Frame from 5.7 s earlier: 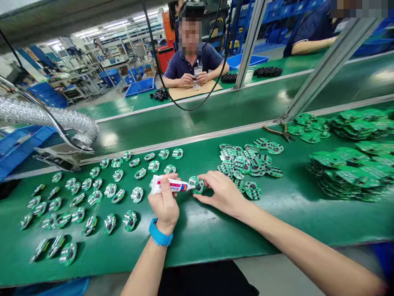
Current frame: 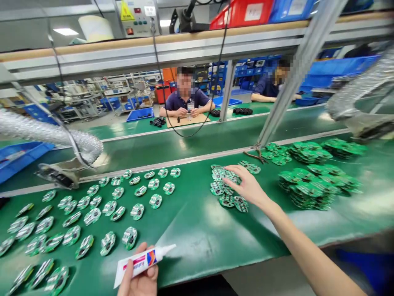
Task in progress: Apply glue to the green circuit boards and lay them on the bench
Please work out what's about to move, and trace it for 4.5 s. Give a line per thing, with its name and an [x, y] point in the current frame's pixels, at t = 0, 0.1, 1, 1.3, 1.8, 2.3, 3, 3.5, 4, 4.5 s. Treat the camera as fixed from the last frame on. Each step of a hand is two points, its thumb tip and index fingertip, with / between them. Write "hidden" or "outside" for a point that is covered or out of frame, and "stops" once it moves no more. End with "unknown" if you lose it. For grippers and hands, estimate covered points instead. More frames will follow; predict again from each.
round green circuit board: hidden hidden [215, 193] [207, 208] [195, 226] [194, 226] [192, 228] [192, 230] [190, 230] [188, 230]
right hand: [226, 178]/[226, 170] [219, 188]/[218, 175] [215, 198]/[213, 187] [209, 214]/[203, 201] [195, 240]/[191, 214] [193, 235]/[195, 214] [192, 239]/[191, 218] [193, 242]/[190, 216] [191, 242]/[189, 216] [186, 237]/[189, 222]

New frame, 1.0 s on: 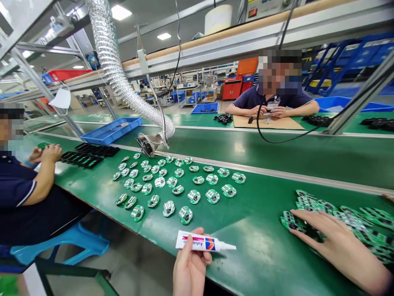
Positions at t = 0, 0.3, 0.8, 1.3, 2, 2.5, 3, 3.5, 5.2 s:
round green circuit board: [294, 223] [274, 234] [255, 244] [255, 243] [252, 244] [250, 245] [247, 243] [247, 242] [244, 239]
right hand: [294, 229]/[290, 214] [276, 242]/[267, 222] [253, 258]/[252, 228] [251, 251]/[256, 231] [249, 254]/[250, 232] [248, 257]/[249, 229] [247, 257]/[248, 229] [243, 248]/[247, 235] [231, 167]/[229, 165]

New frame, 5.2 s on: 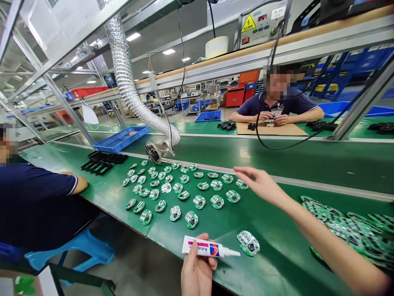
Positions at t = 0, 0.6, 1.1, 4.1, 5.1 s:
right hand: [233, 173]/[232, 171] [267, 226]/[259, 215] [266, 226]/[260, 216] [267, 262]/[266, 243] [247, 252]/[248, 237]

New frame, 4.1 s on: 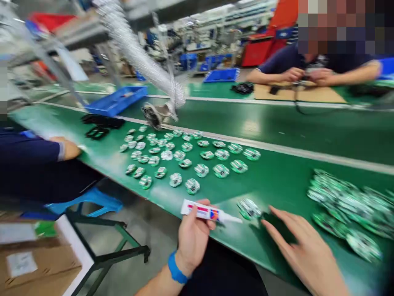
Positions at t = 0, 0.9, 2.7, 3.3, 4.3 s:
right hand: [267, 227]/[269, 211] [246, 218]/[249, 204] unknown

